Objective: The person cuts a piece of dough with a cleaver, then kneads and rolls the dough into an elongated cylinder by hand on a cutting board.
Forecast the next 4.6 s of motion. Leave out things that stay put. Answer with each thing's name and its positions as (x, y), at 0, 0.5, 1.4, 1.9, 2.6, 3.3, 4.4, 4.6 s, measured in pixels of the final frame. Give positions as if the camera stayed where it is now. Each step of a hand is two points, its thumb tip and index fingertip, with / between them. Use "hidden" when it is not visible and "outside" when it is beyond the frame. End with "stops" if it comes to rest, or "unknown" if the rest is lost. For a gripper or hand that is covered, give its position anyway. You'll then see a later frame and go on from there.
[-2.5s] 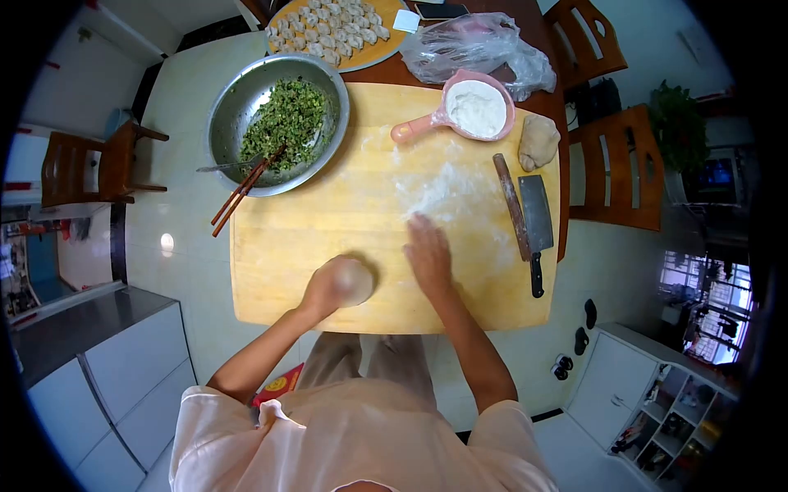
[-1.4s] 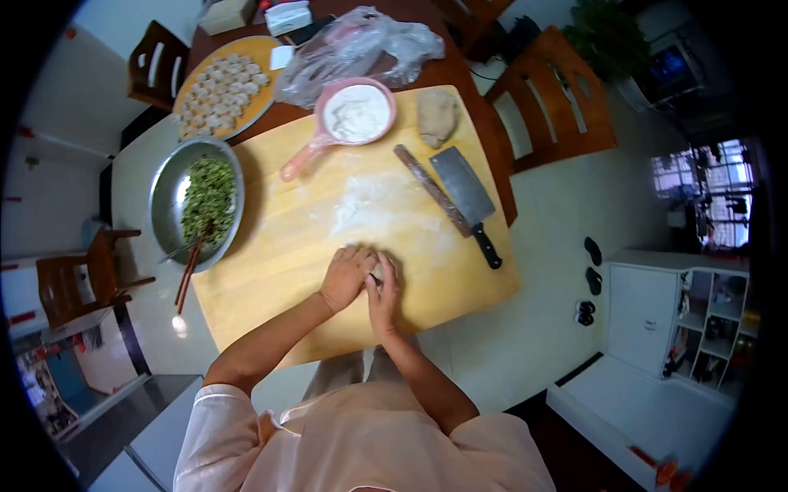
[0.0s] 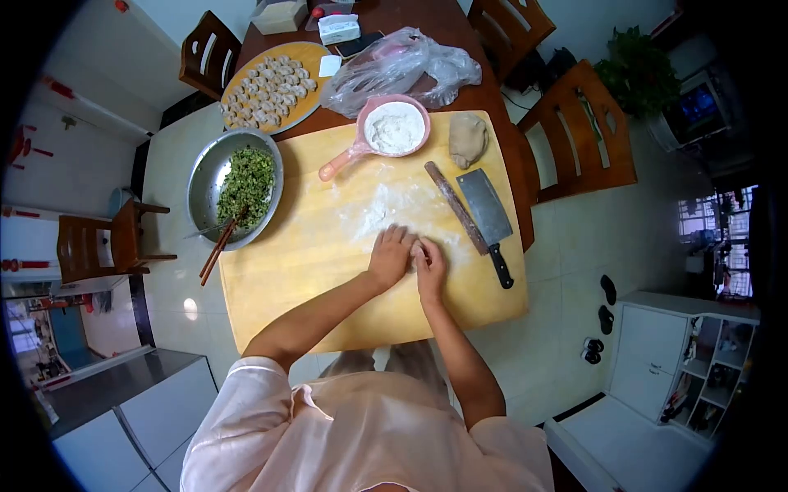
piece of pale dough: (414, 255) (411, 260) (399, 261) (399, 252) (394, 260) (403, 273) hidden hidden
left hand: (410, 255)/(416, 235) (409, 256)/(416, 237) (395, 271)/(401, 249) (396, 259)/(402, 240) (396, 269)/(385, 248) (395, 273)/(400, 257) (403, 279)/(405, 267) (388, 282)/(388, 275)
right hand: (416, 253)/(420, 240) (415, 252)/(420, 240) (398, 267)/(410, 249) (395, 253)/(404, 238) (409, 233)/(408, 230) (410, 240)/(410, 239) (414, 249)/(413, 247) (396, 260)/(395, 253)

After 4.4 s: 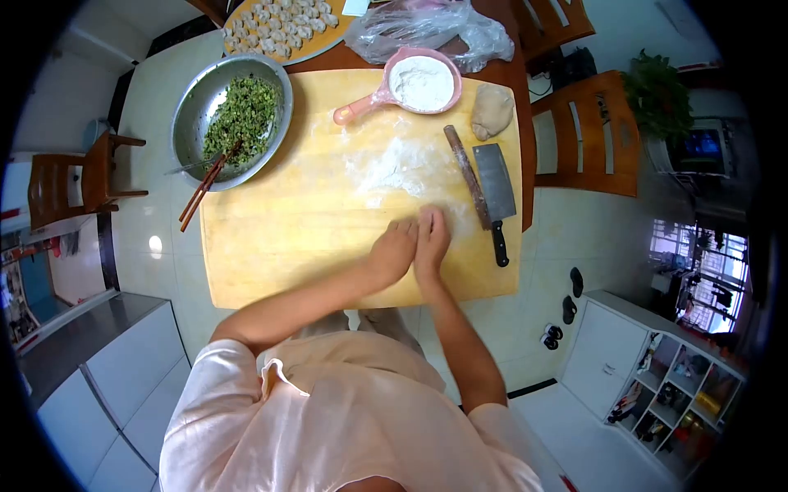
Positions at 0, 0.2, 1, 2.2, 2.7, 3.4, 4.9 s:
piece of pale dough: hidden hidden (411, 247) hidden (405, 229) hidden hidden
left hand: (410, 244)/(413, 231) (392, 244)/(392, 236) (403, 256)/(409, 237) (400, 231)/(402, 215) (401, 232)/(399, 222) (396, 221)/(395, 216) (368, 276)/(374, 254)
right hand: (426, 214)/(424, 212) (403, 221)/(402, 214) (419, 224)/(419, 222) (412, 205)/(410, 199) (412, 200)/(412, 201) (413, 199)/(412, 194) (379, 252)/(381, 242)

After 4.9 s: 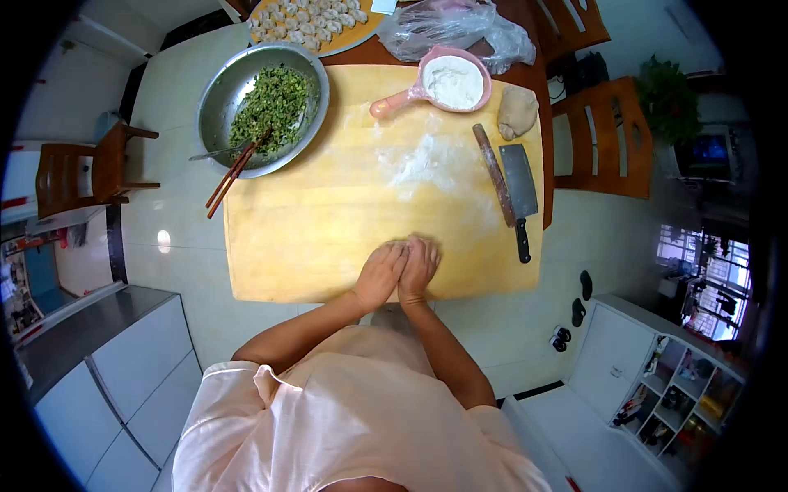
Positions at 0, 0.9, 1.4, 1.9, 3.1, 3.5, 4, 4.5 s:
piece of pale dough: hidden (447, 266) (439, 261) (431, 256) (413, 256) (396, 251) (396, 242) hidden
left hand: (401, 268)/(408, 246) (446, 263)/(445, 243) (431, 230)/(430, 222) (456, 268)/(456, 252) (415, 245)/(410, 221) (394, 259)/(395, 242) (393, 225)/(393, 218) (384, 268)/(388, 245)
right hand: (410, 245)/(413, 235) (449, 229)/(447, 227) (436, 205)/(435, 201) (455, 249)/(456, 241) (428, 223)/(423, 218) (398, 224)/(397, 221) (403, 196)/(403, 200) (395, 242)/(395, 236)

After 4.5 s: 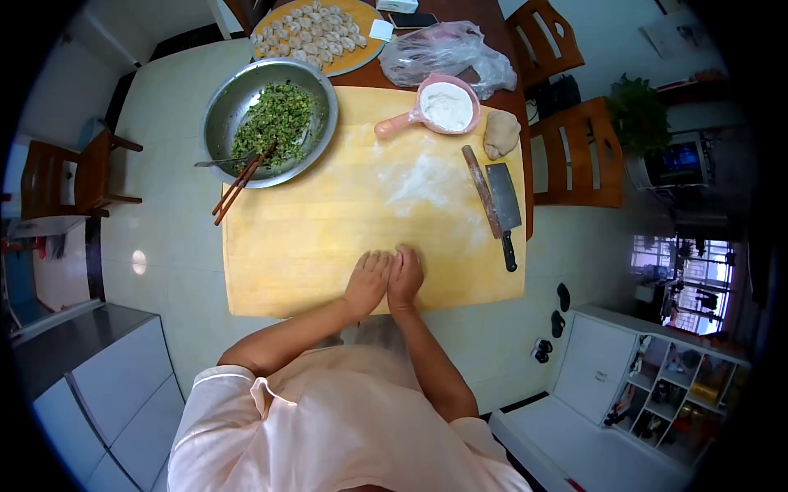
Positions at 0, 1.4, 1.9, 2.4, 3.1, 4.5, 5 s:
piece of pale dough: hidden hidden (300, 236) (365, 250) (355, 242) hidden hidden
left hand: (386, 279)/(390, 256) (348, 250)/(347, 236) (294, 242)/(283, 233) (358, 256)/(356, 239) (351, 234)/(348, 225) (355, 270)/(357, 248) (353, 246)/(352, 236)
right hand: (397, 253)/(397, 248) (353, 227)/(351, 221) (331, 301)/(326, 270) (383, 232)/(380, 220) (356, 205)/(356, 205) (362, 248)/(362, 238) (361, 217)/(359, 208)

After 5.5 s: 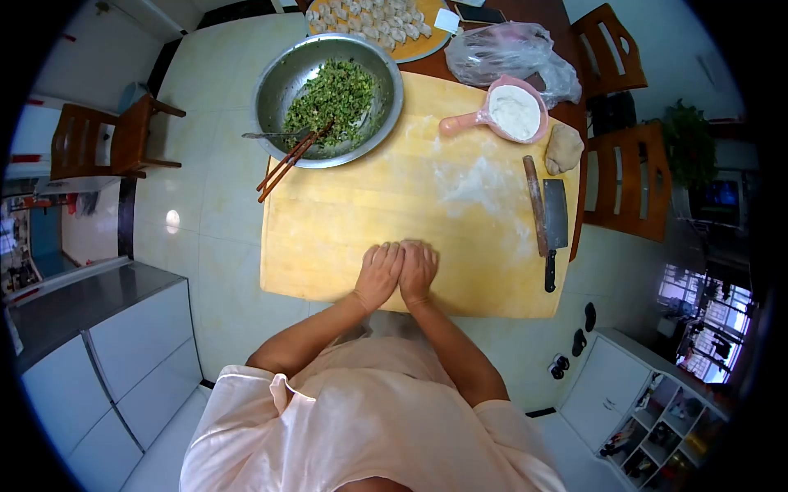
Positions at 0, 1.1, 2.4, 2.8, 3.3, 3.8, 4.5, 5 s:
piece of pale dough: hidden (423, 316) (419, 245) (411, 274) (433, 253) (413, 257) (422, 245) (426, 270)
left hand: (396, 268)/(401, 245) (429, 312)/(439, 293) (413, 232)/(412, 223) (410, 272)/(412, 260) (409, 243)/(409, 236) (427, 272)/(434, 249) (435, 246)/(435, 237) (409, 271)/(417, 253)
right hand: (403, 249)/(404, 241) (437, 278)/(442, 257) (418, 204)/(422, 211) (420, 242)/(418, 236) (424, 214)/(426, 218) (440, 250)/(442, 240) (445, 223)/(446, 217) (420, 251)/(424, 242)

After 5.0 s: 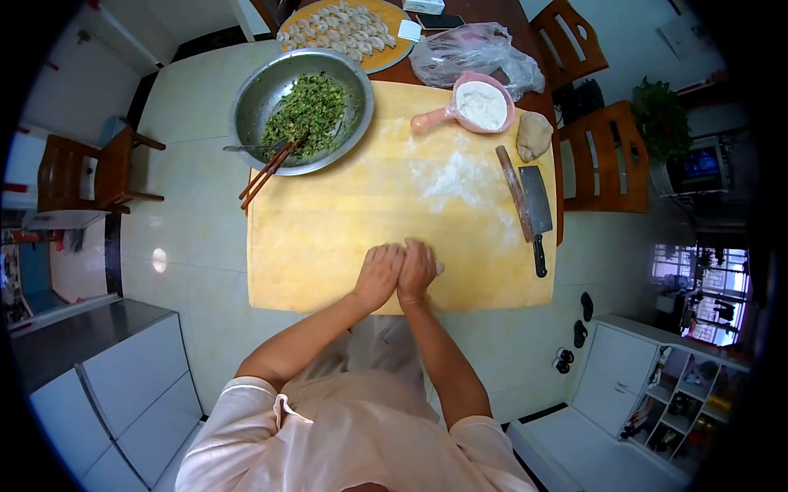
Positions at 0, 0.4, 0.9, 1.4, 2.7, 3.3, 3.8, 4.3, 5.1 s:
piece of pale dough: (414, 266) (415, 255) (392, 251) (391, 265) (399, 271) (395, 280) (392, 322) (381, 382) (407, 388)
left hand: (397, 269)/(402, 250) (401, 248)/(401, 239) (423, 237)/(421, 216) (410, 281)/(412, 253) (351, 286)/(345, 257) (404, 292)/(400, 266) (404, 331)/(382, 289) (392, 385)/(387, 366) (411, 393)/(403, 367)
right hand: (406, 248)/(408, 238) (411, 216)/(413, 214) (420, 237)/(428, 226) (406, 284)/(416, 259) (373, 285)/(381, 255) (399, 254)/(407, 226) (353, 324)/(369, 297) (359, 376)/(361, 366) (401, 384)/(407, 358)

